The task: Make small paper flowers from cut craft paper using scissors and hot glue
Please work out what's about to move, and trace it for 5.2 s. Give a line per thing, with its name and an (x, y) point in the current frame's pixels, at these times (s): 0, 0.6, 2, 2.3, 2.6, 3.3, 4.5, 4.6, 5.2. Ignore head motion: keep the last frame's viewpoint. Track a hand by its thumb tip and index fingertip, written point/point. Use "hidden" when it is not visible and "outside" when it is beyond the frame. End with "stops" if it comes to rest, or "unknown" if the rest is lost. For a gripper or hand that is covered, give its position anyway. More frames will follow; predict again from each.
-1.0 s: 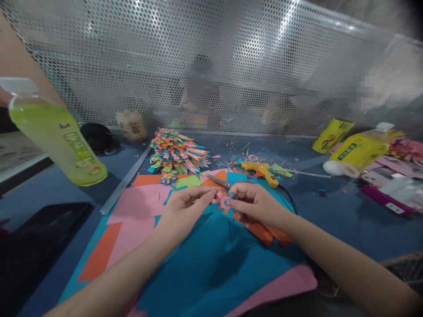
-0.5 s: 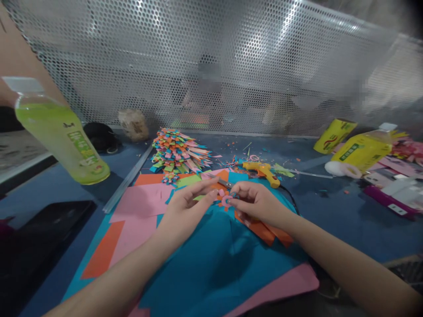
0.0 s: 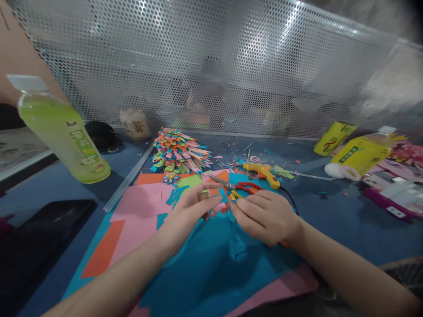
small pink and blue paper flower: (223, 203) (222, 202) (218, 209) (220, 197) (225, 193) (223, 208) (214, 226) stops
left hand: (222, 196)/(222, 186) (225, 204)/(221, 188) (219, 189)/(217, 187) (211, 184)/(208, 180) (213, 188)/(206, 179) (213, 188)/(207, 180) (158, 200)/(163, 195) (160, 199)/(166, 191) (197, 184)/(203, 174)
right hand: (239, 213)/(232, 210) (237, 217)/(231, 212) (238, 216)/(231, 216) (231, 196)/(234, 198) (229, 191)/(235, 193) (225, 206)/(232, 206) (230, 202)/(227, 205) (232, 200)/(229, 202) (231, 194)/(227, 183)

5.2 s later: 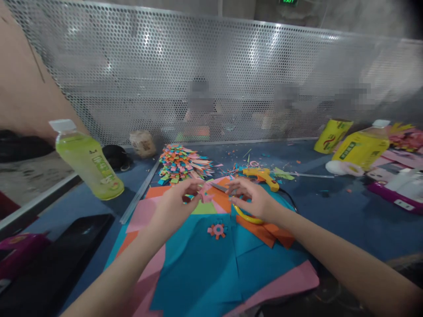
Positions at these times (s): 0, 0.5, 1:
small pink paper strip: (204, 193) (221, 203) (225, 190)
left hand: (199, 193)/(204, 183) (216, 203)/(214, 191) (212, 198)/(210, 190)
right hand: (231, 199)/(227, 189) (226, 203)/(228, 209) (234, 189)/(235, 197)

